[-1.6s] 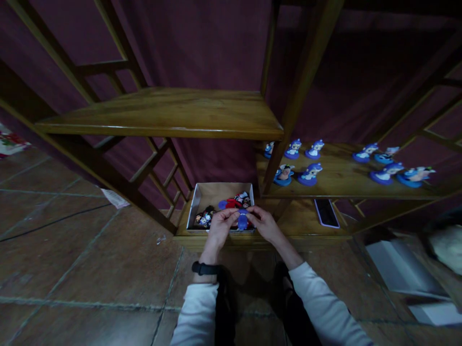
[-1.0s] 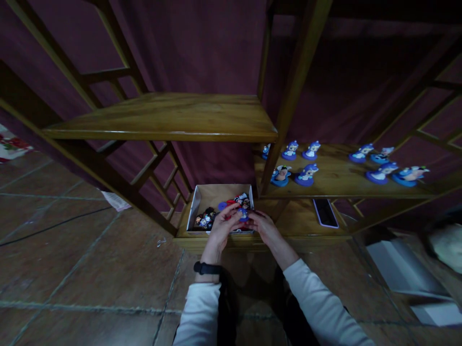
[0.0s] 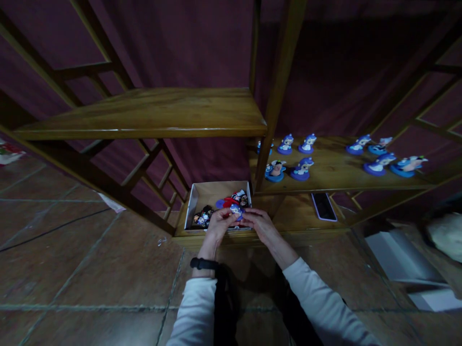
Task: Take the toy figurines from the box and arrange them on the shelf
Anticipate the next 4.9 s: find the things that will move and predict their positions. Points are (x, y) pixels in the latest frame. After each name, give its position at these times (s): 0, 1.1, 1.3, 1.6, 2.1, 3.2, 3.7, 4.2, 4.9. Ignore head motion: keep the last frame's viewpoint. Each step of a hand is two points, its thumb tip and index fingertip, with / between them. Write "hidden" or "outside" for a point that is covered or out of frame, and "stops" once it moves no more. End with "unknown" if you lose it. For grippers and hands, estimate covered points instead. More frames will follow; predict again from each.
purple and white toy figurine: (237, 211) (275, 273) (282, 284) (288, 288) (288, 281) (291, 293) (288, 293) (289, 288) (289, 289)
left hand: (241, 216)/(240, 212) (277, 281)/(268, 264) (279, 290)/(269, 274) (287, 293)/(279, 282) (291, 301)/(277, 277) (288, 299)/(281, 282) (287, 295)/(283, 284) (289, 295)/(285, 280) (295, 301)/(287, 285)
right hand: (243, 214)/(243, 212) (283, 281)/(277, 271) (292, 302)/(286, 286) (300, 308)/(294, 286) (289, 293)/(289, 277) (300, 293)/(297, 284) (297, 295)/(294, 286) (293, 289)/(293, 282) (296, 302)/(292, 288)

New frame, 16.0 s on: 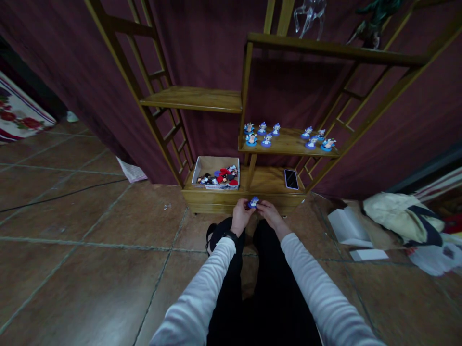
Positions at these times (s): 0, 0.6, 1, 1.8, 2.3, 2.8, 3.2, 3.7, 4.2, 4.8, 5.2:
left hand: (255, 210)/(251, 202) (255, 211)/(253, 205) (255, 210)/(254, 204) (255, 209)/(253, 199) (254, 208)/(252, 203) (254, 209)/(251, 203) (254, 210)/(252, 199) (254, 209)/(255, 199) (260, 205)/(260, 199) (258, 203)/(255, 199) (257, 200)/(256, 198)

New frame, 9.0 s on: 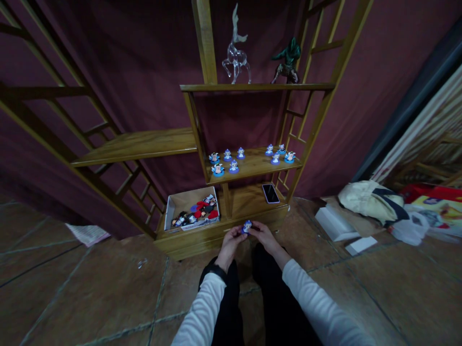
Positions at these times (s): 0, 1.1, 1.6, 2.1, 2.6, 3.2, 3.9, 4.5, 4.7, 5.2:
left hand: (247, 236)/(245, 227) (246, 237)/(247, 225) (243, 239)/(249, 224) (246, 237)/(248, 224) (243, 233)/(242, 226) (243, 235)/(240, 231) (242, 235)/(240, 232) stops

